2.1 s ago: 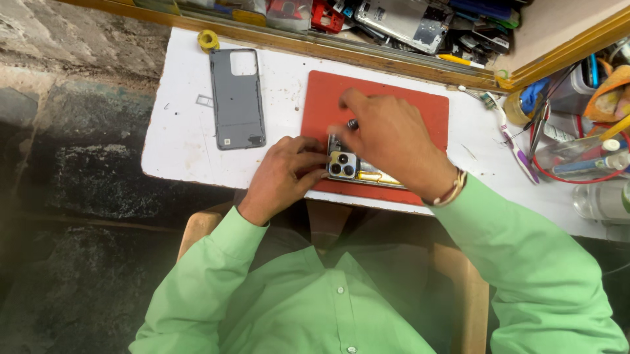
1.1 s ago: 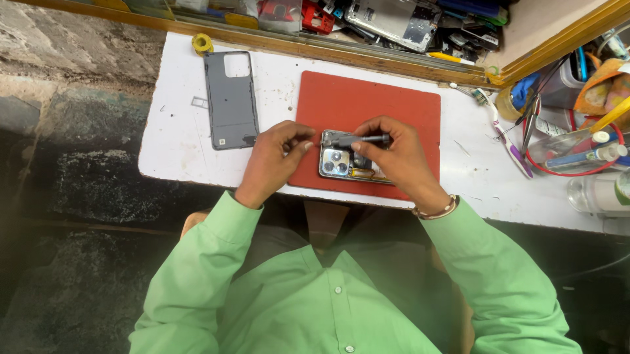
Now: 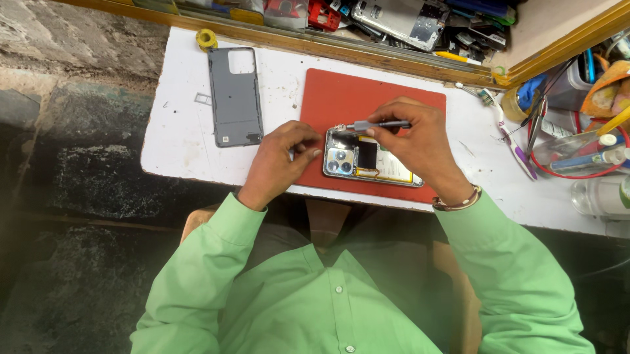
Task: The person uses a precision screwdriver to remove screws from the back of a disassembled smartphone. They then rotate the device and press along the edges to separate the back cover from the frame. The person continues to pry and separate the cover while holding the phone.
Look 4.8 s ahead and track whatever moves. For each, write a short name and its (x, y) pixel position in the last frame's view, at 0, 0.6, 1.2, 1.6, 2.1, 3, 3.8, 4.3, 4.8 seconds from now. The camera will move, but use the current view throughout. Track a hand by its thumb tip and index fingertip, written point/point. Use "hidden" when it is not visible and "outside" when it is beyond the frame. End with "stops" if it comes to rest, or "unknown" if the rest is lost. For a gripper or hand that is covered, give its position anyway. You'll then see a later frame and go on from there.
grey precision screwdriver: (370, 126) (358, 127) (350, 121) (344, 118) (344, 114) (343, 116) (385, 132) (385, 134) (471, 159)
left hand: (318, 154)/(317, 139) (323, 160)/(324, 147) (323, 158)/(325, 144) (257, 165)/(234, 133) (329, 166)/(326, 151) (325, 165)/(323, 153) (336, 135)/(333, 127) (336, 133)/(340, 127) (322, 185)/(328, 126)
right hand: (371, 133)/(371, 122) (360, 129)/(360, 121) (345, 123)/(350, 116) (334, 120)/(340, 111) (331, 116)/(336, 100) (329, 121)/(334, 101) (381, 142)/(385, 133) (378, 145)/(385, 135) (463, 168)/(479, 164)

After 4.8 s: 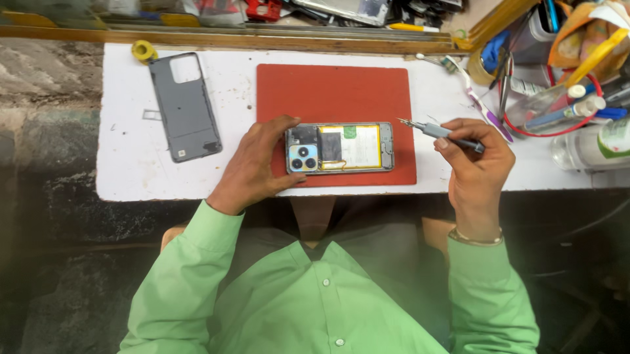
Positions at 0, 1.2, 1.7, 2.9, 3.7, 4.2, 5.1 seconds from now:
smartphone with exposed back: (340, 148) (338, 145) (340, 146) (342, 144) (343, 146) (391, 103) (378, 96)
grey precision screwdriver: (440, 134) (439, 160) (441, 129) (430, 120) stops
left hand: (300, 181)/(295, 120) (297, 172)/(279, 115) (300, 174)/(284, 120) (307, 176)/(296, 130) (311, 176)/(299, 127) (359, 131)/(337, 53) (367, 88)/(372, 82)
right hand: (440, 142)/(455, 135) (430, 162)/(445, 161) (433, 130)/(446, 129) (338, 155)/(348, 137) (399, 172)/(394, 130) (385, 116)/(394, 84) (383, 84)/(370, 49)

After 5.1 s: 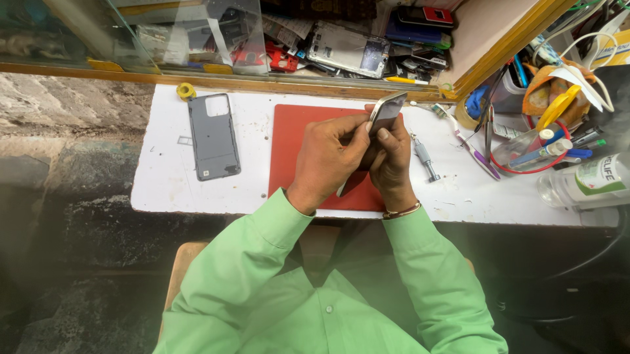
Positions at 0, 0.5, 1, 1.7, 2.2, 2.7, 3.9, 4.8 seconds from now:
smartphone with exposed back: (377, 133) (373, 132) (366, 135) (363, 133) (360, 141) (353, 147) (329, 154) (337, 168)
left hand: (367, 126)/(372, 122) (360, 125)/(360, 120) (350, 129)/(355, 123) (343, 127)/(337, 126) (336, 128)/(338, 124) (329, 135)/(325, 132) (285, 144)/(298, 128) (303, 163)/(307, 153)
right hand: (382, 124)/(371, 96) (357, 130)/(371, 96) (343, 139)/(374, 90) (329, 137)/(372, 95) (316, 147)/(385, 100) (313, 152)/(378, 108) (345, 175)/(355, 158) (360, 183)/(377, 170)

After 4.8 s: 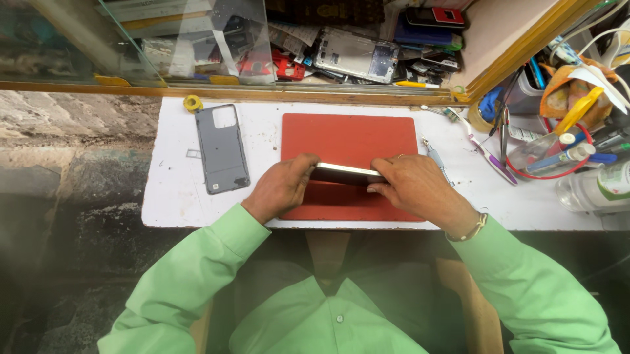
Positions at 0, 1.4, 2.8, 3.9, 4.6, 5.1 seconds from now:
smartphone with exposed back: (346, 174) (341, 186) (361, 182) (309, 157) (359, 176) (345, 173)
left hand: (312, 170)/(315, 160) (297, 182)/(299, 181) (334, 181)/(337, 179) (378, 180)/(375, 173) (337, 182)/(347, 166) (314, 180)/(307, 168)
right hand: (370, 189)/(387, 175) (367, 195)/(380, 182) (365, 195)/(381, 177) (367, 190)/(382, 175) (367, 186)/(364, 170) (346, 189)/(351, 153)

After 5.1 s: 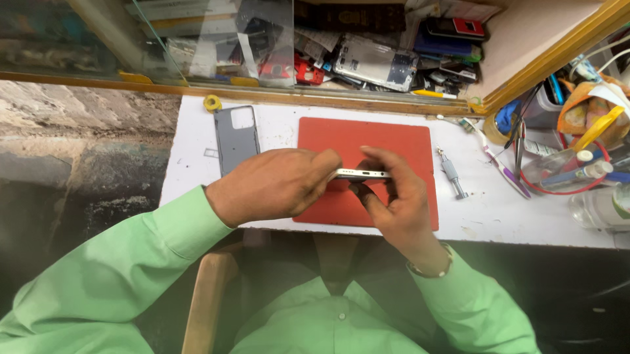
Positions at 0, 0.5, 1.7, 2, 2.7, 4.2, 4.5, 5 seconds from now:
smartphone with exposed back: (359, 179) (368, 181) (366, 190) (368, 190) (368, 189) (386, 182) (394, 159) (388, 137)
left hand: (329, 185)/(321, 172) (334, 180)/(349, 169) (324, 192)/(327, 182) (318, 188)/(323, 188) (334, 188)/(337, 185) (368, 182)/(369, 174) (390, 170)/(384, 160) (378, 146)/(384, 134)
right hand: (359, 194)/(366, 159) (384, 192)/(384, 173) (390, 198)/(399, 169) (403, 197)/(404, 183) (394, 195)/(398, 185) (381, 190)/(399, 174) (393, 170)/(419, 146) (359, 177)/(407, 121)

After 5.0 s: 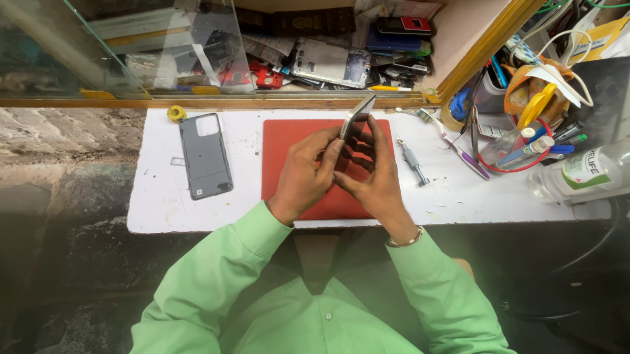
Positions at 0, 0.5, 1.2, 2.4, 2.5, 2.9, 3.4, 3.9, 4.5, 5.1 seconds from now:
smartphone with exposed back: (352, 133) (350, 133) (345, 137) (343, 139) (342, 137) (340, 144) (342, 148) (339, 165) (355, 154) (350, 158)
left hand: (341, 142)/(346, 130) (335, 150)/(340, 127) (330, 143)/(332, 122) (329, 132)/(326, 127) (329, 131)/(325, 127) (321, 143)/(330, 132) (304, 151)/(318, 130) (306, 167)/(318, 147) (314, 168)/(329, 137) (314, 160)/(323, 143)
right hand: (331, 175)/(371, 117) (333, 169)/(369, 113) (322, 170)/(364, 119) (316, 176)/(364, 125) (316, 179)/(364, 125) (320, 174)/(361, 123) (345, 166)/(367, 125) (354, 178)/(353, 145) (360, 168)/(363, 127) (355, 171)/(358, 138)

